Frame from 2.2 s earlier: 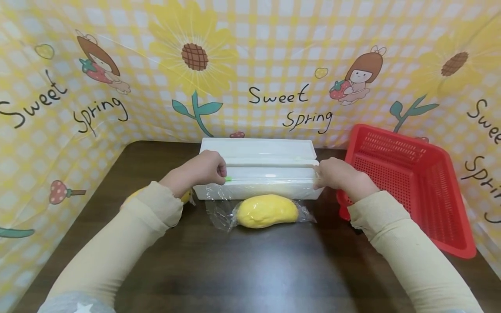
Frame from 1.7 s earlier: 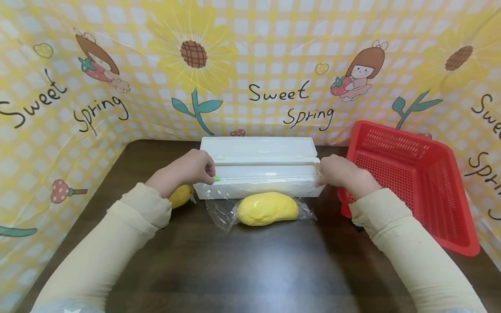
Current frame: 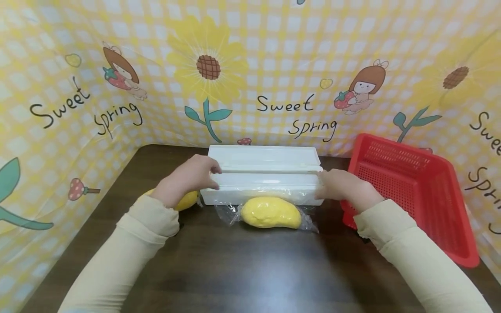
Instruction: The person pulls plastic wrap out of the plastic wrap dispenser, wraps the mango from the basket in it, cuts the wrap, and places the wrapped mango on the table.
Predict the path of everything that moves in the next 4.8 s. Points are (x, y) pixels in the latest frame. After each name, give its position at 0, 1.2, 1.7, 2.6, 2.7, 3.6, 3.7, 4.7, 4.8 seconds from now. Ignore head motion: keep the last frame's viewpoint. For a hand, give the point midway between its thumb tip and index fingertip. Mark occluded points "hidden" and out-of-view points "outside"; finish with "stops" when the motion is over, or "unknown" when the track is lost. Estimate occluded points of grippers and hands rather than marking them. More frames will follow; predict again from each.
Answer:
left hand: (214, 181) (231, 189) (228, 192) (224, 206) (226, 206) (232, 214) (231, 215) stops
right hand: (308, 186) (301, 208) (298, 214) (293, 223) (292, 223) (292, 220) stops

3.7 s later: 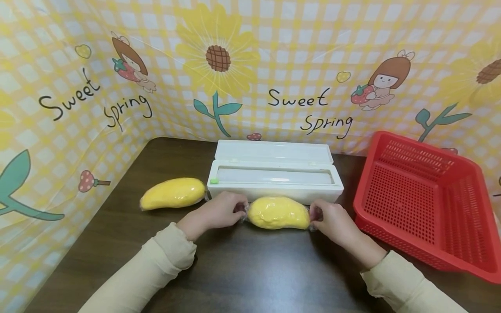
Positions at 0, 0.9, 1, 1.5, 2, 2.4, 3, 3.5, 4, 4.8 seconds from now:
yellow mango in plastic wrap: (279, 213) (279, 211) (279, 211) (279, 210) (280, 206) (282, 207) (286, 217) (282, 219) (282, 223) (283, 232)
left hand: (238, 213) (235, 209) (235, 210) (240, 205) (245, 198) (249, 199) (256, 202) (259, 200) (258, 208) (269, 216)
right hand: (302, 219) (300, 218) (299, 218) (300, 215) (302, 196) (300, 195) (294, 203) (293, 207) (292, 209) (284, 214)

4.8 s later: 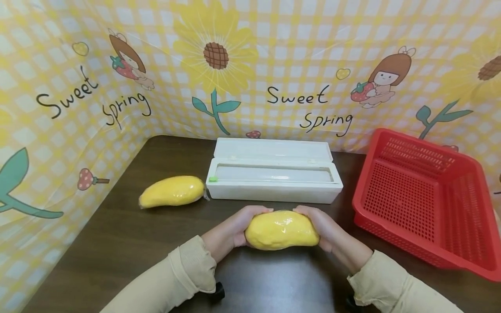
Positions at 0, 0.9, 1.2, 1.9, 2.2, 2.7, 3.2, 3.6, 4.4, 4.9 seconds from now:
yellow mango in plastic wrap: (282, 230) (280, 226) (280, 228) (279, 219) (279, 220) (280, 223) (277, 217) (276, 213) (282, 219) (274, 218)
left hand: (267, 214) (265, 209) (263, 212) (262, 204) (262, 204) (264, 202) (261, 195) (258, 192) (262, 199) (259, 196)
right hand: (283, 212) (278, 209) (275, 221) (281, 204) (278, 206) (280, 208) (280, 200) (283, 198) (292, 193) (286, 207)

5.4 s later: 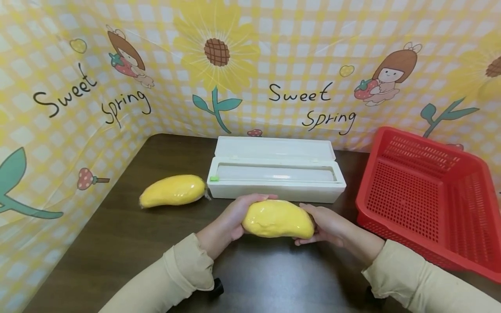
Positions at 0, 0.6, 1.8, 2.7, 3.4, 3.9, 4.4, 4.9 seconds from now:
left hand: (265, 198) (261, 194) (256, 196) (251, 199) (248, 197) (249, 200) (245, 202) (241, 215)
right hand: (286, 211) (292, 202) (291, 204) (289, 201) (292, 206) (295, 210) (297, 210) (288, 219)

